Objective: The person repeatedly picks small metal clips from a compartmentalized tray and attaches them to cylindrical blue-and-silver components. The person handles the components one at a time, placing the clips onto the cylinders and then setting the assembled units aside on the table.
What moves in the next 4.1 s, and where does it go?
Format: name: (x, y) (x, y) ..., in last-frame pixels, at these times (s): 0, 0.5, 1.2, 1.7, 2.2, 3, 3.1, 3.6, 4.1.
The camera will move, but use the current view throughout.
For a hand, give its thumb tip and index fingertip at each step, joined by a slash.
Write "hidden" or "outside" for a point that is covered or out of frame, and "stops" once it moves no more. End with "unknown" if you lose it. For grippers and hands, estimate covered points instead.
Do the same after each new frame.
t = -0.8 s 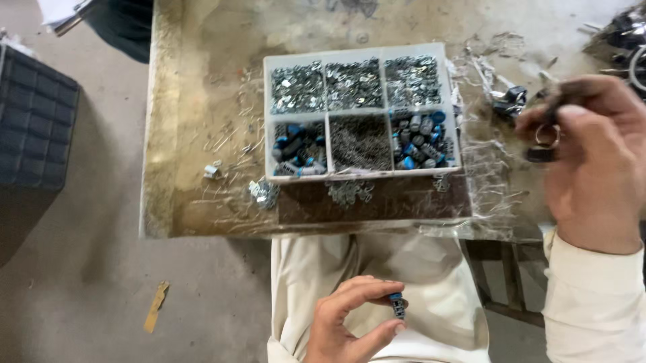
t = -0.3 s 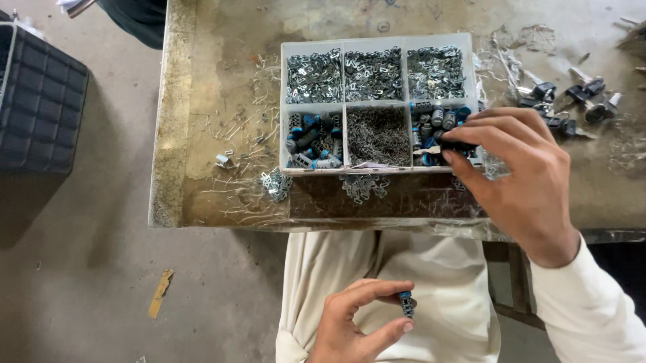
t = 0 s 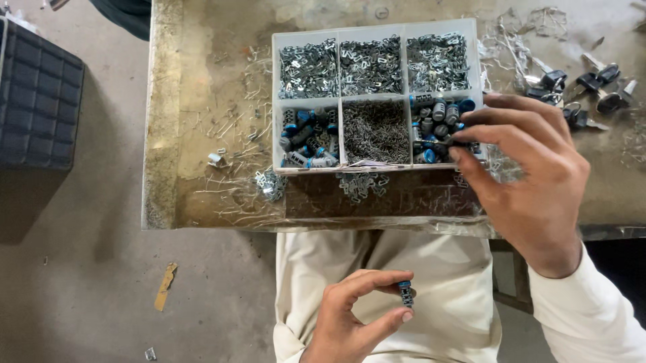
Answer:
black-headed keys on a ring: (453, 142) (453, 158) stops
blue-and-silver lock cylinder: (406, 293) (403, 288) (394, 270) (391, 268) (391, 275) (369, 262) (368, 260) (379, 265) (383, 267)
left hand: (407, 318)/(405, 277) (406, 310)/(404, 271) (400, 289)/(395, 254) (396, 288)/(390, 249) (394, 295)/(392, 255) (374, 280)/(368, 243) (373, 280)/(368, 245) (381, 285)/(377, 247) (386, 286)/(382, 245)
right hand: (454, 146)/(459, 127) (476, 156)/(487, 137) (475, 233)/(479, 217) (406, 273)/(413, 260) (404, 278)/(408, 269) (393, 234)/(395, 213) (400, 236)/(400, 220) (396, 270)/(401, 249) (398, 271)/(399, 259)

